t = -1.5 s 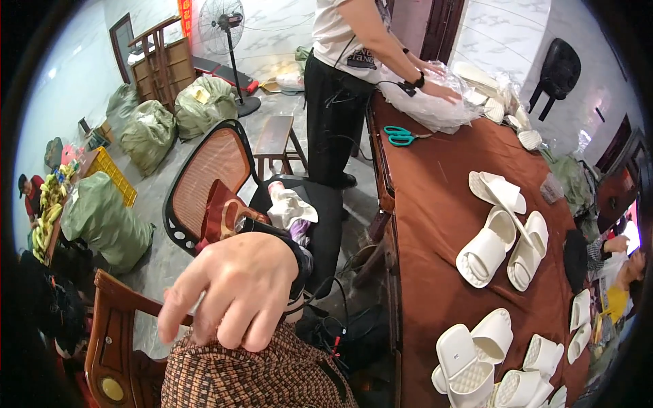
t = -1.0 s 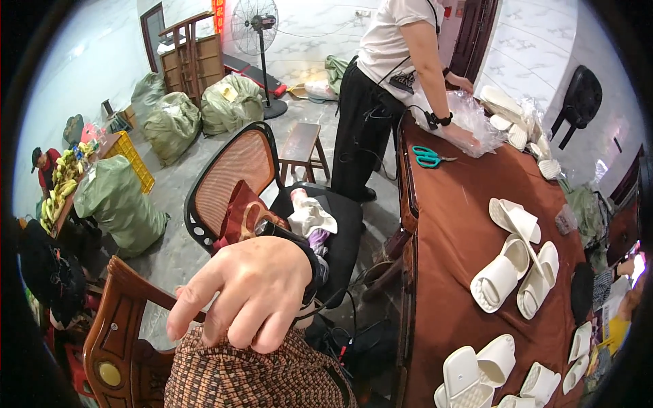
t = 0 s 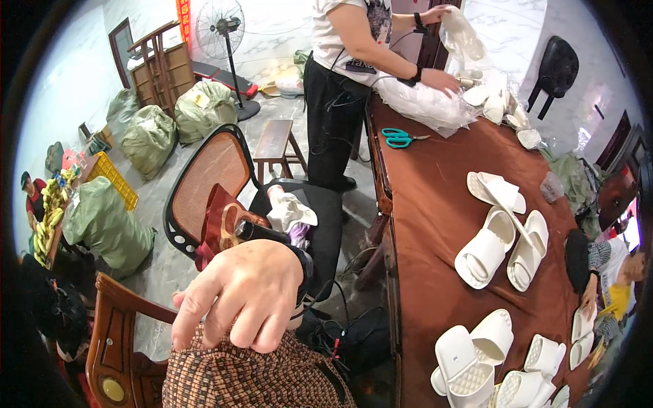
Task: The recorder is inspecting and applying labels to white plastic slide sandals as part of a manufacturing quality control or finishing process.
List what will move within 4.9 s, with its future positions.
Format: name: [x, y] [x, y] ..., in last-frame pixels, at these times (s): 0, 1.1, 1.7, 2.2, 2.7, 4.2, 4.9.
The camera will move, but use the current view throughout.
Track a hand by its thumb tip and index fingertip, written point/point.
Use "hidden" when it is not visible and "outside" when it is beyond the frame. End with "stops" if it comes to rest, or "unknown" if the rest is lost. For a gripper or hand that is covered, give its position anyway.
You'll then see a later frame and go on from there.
white slide sandal: [464, 371] [464, 371] [464, 371] [464, 371] [464, 371] [442, 383] [454, 390]
white slide sandal: [485, 345] [485, 345] [485, 345] [485, 345] [485, 345] [477, 357] [472, 334]
left hand: [170, 297]/[179, 343] outside unknown
right hand: outside outside outside outside outside/[484, 407] outside/[480, 395] outside/[483, 396]

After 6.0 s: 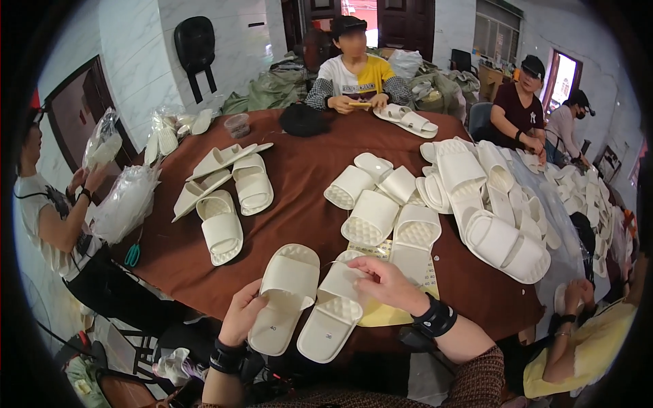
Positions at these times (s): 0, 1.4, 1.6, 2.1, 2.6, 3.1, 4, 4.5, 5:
white slide sandal: [335, 311] [311, 277] [339, 181] [495, 190] [501, 185] [495, 183] stops
white slide sandal: [284, 298] [286, 275] [342, 193] [494, 199] [495, 192] [490, 190] stops
left hand: [268, 297]/[275, 283] [264, 293]/[268, 277] [257, 290]/[263, 277] [257, 292]/[263, 282] [258, 292]/[265, 283] [261, 292]/[269, 285] [385, 343]/[397, 328] [413, 349]/[422, 332] [427, 352]/[433, 339]
right hand: [358, 285]/[350, 267] [353, 230]/[343, 213] [414, 148]/[406, 123] [525, 199]/[524, 192] [521, 219]/[523, 207] [508, 209]/[509, 195] [326, 302]/[330, 294] [323, 291]/[323, 283] [322, 292]/[323, 284]

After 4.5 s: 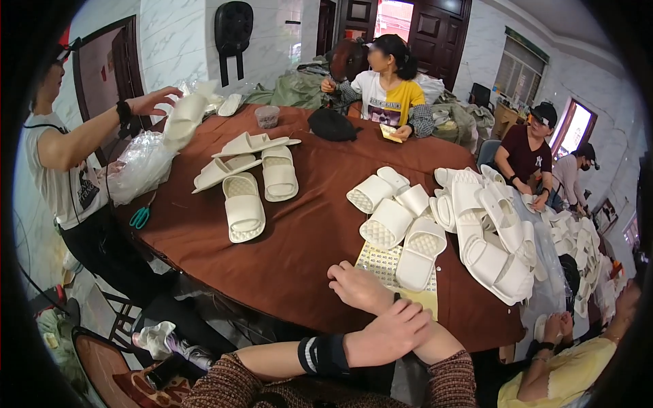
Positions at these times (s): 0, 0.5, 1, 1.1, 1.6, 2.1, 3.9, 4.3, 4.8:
left hand: [415, 342]/[424, 327] [425, 348]/[431, 337] [428, 346]/[433, 338] [428, 345]/[434, 336] [409, 353]/[423, 340] [300, 275]/[305, 266] [288, 268]/[288, 262] [228, 238]/[220, 225] [234, 230]/[218, 217]

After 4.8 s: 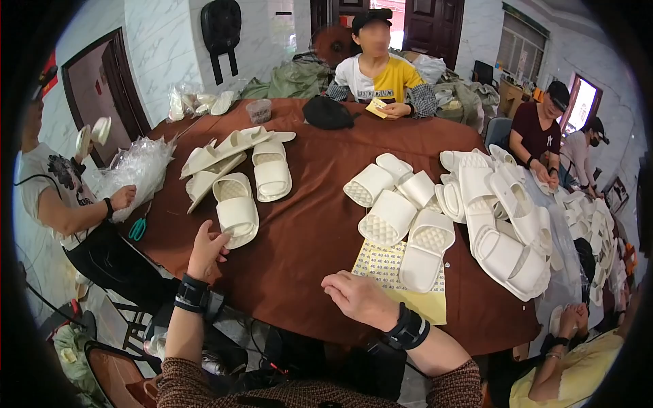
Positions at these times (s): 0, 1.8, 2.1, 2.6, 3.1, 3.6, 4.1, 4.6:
white slide sandal: [237, 214] [240, 203] [240, 206] [265, 270] [285, 294] [274, 273] [274, 257] [266, 259]
white slide sandal: [234, 195] [235, 188] [237, 190] [277, 237] [314, 261] [318, 255] stops
left hand: [227, 235]/[212, 222] [234, 212]/[238, 215] [230, 218]/[235, 216] [237, 293]/[251, 268] [257, 314]/[273, 283] [226, 276]/[242, 255] [231, 270]/[241, 259] [223, 270]/[233, 257]
right hand: [330, 288]/[328, 283] [330, 291]/[329, 285] [330, 290]/[330, 284] [340, 275]/[341, 255] [359, 249]/[353, 239] [363, 252]/[365, 233] [361, 254]/[363, 238] [359, 256]/[362, 247]

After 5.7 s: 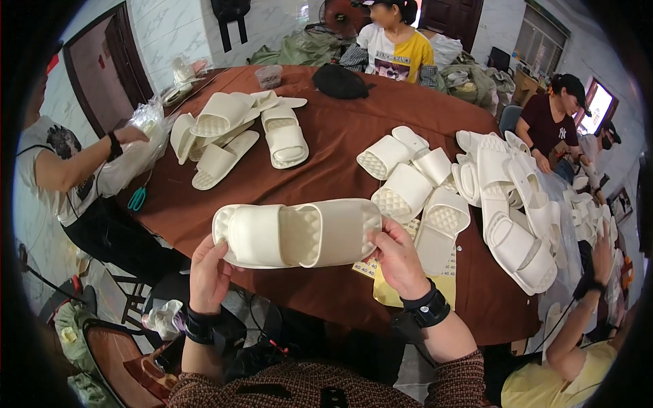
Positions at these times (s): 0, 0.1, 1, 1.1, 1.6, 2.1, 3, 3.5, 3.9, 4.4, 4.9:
white slide sandal: [268, 236] [265, 232] [268, 254] [275, 254] [294, 241] stops
white slide sandal: [323, 234] [330, 230] [362, 254] [363, 259] [356, 261] [348, 263] [346, 250] stops
small round size 38 sticker: hidden hidden [349, 289] [355, 297] [347, 296] [349, 293] [357, 269] stops
left hand: [221, 242]/[232, 229] [216, 238]/[225, 224] [245, 195]/[254, 192] [258, 192]/[267, 188] [275, 223]/[277, 201] [307, 322]/[306, 280] [339, 310]/[331, 279] stops
right hand: [371, 230]/[365, 226] [379, 225]/[372, 220] [413, 200]/[400, 200] [406, 202]/[395, 204] [397, 207]/[391, 202] [379, 225]/[379, 204] [367, 260]/[362, 256] [363, 263]/[359, 258] [366, 264]/[362, 257] [363, 268]/[358, 261] [368, 266]/[362, 257]

